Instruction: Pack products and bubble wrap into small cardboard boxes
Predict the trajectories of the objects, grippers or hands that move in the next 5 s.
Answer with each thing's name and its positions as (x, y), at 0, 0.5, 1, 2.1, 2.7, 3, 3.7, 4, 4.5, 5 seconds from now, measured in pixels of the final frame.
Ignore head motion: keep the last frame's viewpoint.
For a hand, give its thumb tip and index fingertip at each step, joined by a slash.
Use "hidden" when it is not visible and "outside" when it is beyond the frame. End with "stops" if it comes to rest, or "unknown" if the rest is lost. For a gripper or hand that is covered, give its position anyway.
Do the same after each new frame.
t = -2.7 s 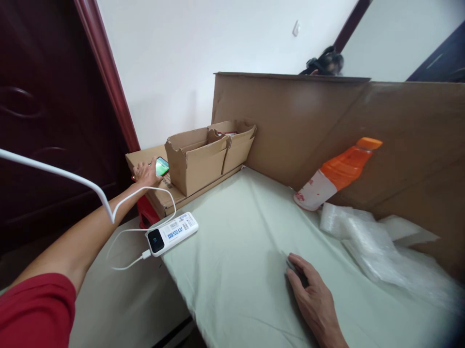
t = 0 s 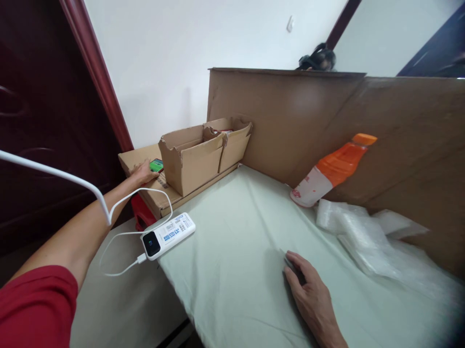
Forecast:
small cardboard box with red snack packets: hidden hidden hidden outside (337, 344) (325, 303) (347, 326) (363, 331) (364, 332) (362, 324)
bubble wrap strip: (365, 242) (365, 242) (365, 242) (365, 242) (365, 242) (365, 242) (365, 242) (370, 247) outside outside
right hand: (288, 268)/(286, 256) (286, 274)/(279, 258) (289, 327)/(284, 305) unknown

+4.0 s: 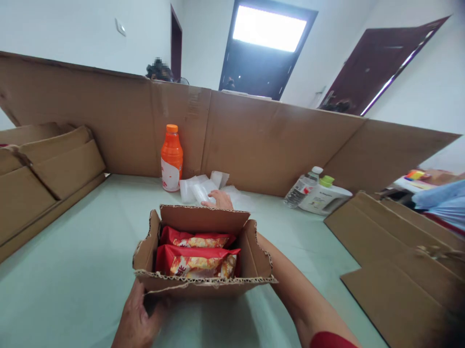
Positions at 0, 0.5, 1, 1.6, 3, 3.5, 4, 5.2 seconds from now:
small cardboard box with red snack packets: (201, 256) (199, 257) (187, 257) (195, 237) stops
bubble wrap strip: (206, 195) (231, 201) (267, 266) (266, 285) (253, 319) (250, 322) (253, 314) (252, 329)
left hand: (163, 290)/(159, 275) (161, 290)/(157, 276) (153, 295)/(148, 281) (149, 295)/(146, 289) (146, 290)/(144, 267) outside/(207, 337) outside/(228, 320) outside/(231, 340)
right hand: (205, 203)/(207, 198) (249, 207)/(246, 201) (295, 285)/(285, 275) (281, 311)/(271, 310) outside/(240, 347) outside outside outside

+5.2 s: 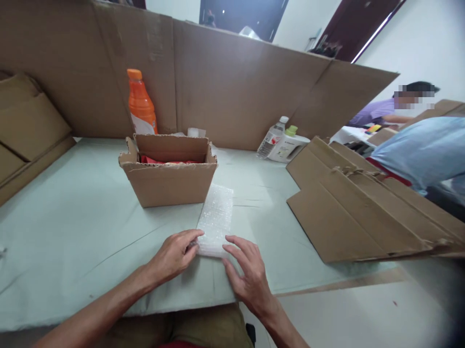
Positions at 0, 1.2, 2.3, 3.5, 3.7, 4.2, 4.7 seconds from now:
bubble wrap strip: (216, 223) (214, 229) (207, 227) (196, 243) (193, 246) (193, 254) (190, 248)
left hand: (194, 245)/(204, 235) (195, 254)/(206, 245) (197, 239)/(201, 229) (207, 259)/(208, 242) (204, 258)/(206, 239) (203, 258)/(203, 238) (200, 256)/(200, 239)
right hand: (227, 257)/(221, 248) (223, 253)/(217, 247) (219, 247)/(211, 237) (207, 257)/(202, 252) (205, 260)/(200, 257) (197, 280)/(198, 236) (218, 256)/(218, 229)

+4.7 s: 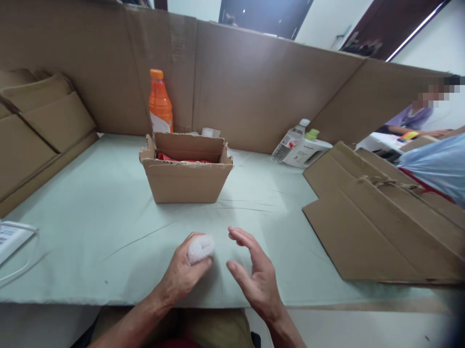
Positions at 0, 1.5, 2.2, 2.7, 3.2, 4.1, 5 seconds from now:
bubble wrap strip: (201, 248) (272, 169) (192, 177) (190, 176) hidden hidden hidden
left hand: (211, 258)/(211, 241) (163, 190)/(174, 185) (161, 195)/(171, 191) (158, 196)/(165, 186) (211, 258)/(220, 246) (248, 303)/(252, 292) (158, 191)/(147, 173)
right hand: (230, 260)/(232, 233) (258, 176)/(261, 165) (204, 173)/(205, 179) (204, 169)/(200, 172) (190, 257)/(181, 254) (194, 248)/(193, 236) (211, 195)/(218, 178)

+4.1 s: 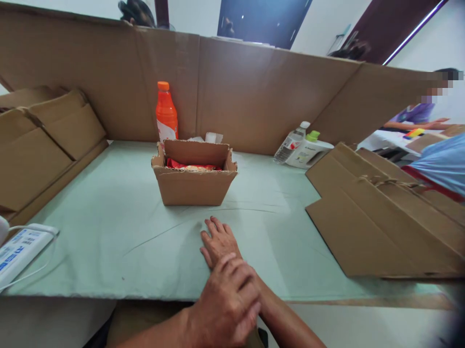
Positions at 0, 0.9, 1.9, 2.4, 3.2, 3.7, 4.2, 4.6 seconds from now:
small cardboard box with red snack packets: (194, 176) (196, 176) (188, 194) (135, 166) (118, 139) (109, 136) stops
left hand: (255, 296)/(259, 286) (168, 194)/(158, 178) (156, 229)/(150, 209) (133, 202)/(116, 190) (123, 168)/(114, 164) (128, 168)/(124, 162) (132, 169)/(131, 164) (128, 170)/(122, 163)
right hand: (202, 247)/(200, 236) (217, 197)/(223, 180) (214, 209)/(217, 203) (166, 177)/(169, 158) (128, 172)/(137, 156) (127, 165)/(131, 150) stops

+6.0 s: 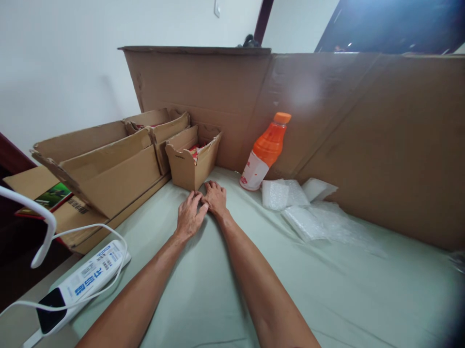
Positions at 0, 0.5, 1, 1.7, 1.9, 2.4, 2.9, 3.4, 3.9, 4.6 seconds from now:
small cardboard box with white product: hidden hidden hidden hidden hidden hidden hidden hidden outside (326, 308)
left hand: (203, 204)/(203, 195) (200, 205)/(200, 194) (205, 216)/(206, 207) (239, 321)/(238, 287) outside/(253, 307) outside outside outside outside outside
right hand: (200, 189)/(203, 185) (200, 193)/(204, 185) (205, 236)/(209, 218) outside/(259, 341) outside outside unknown

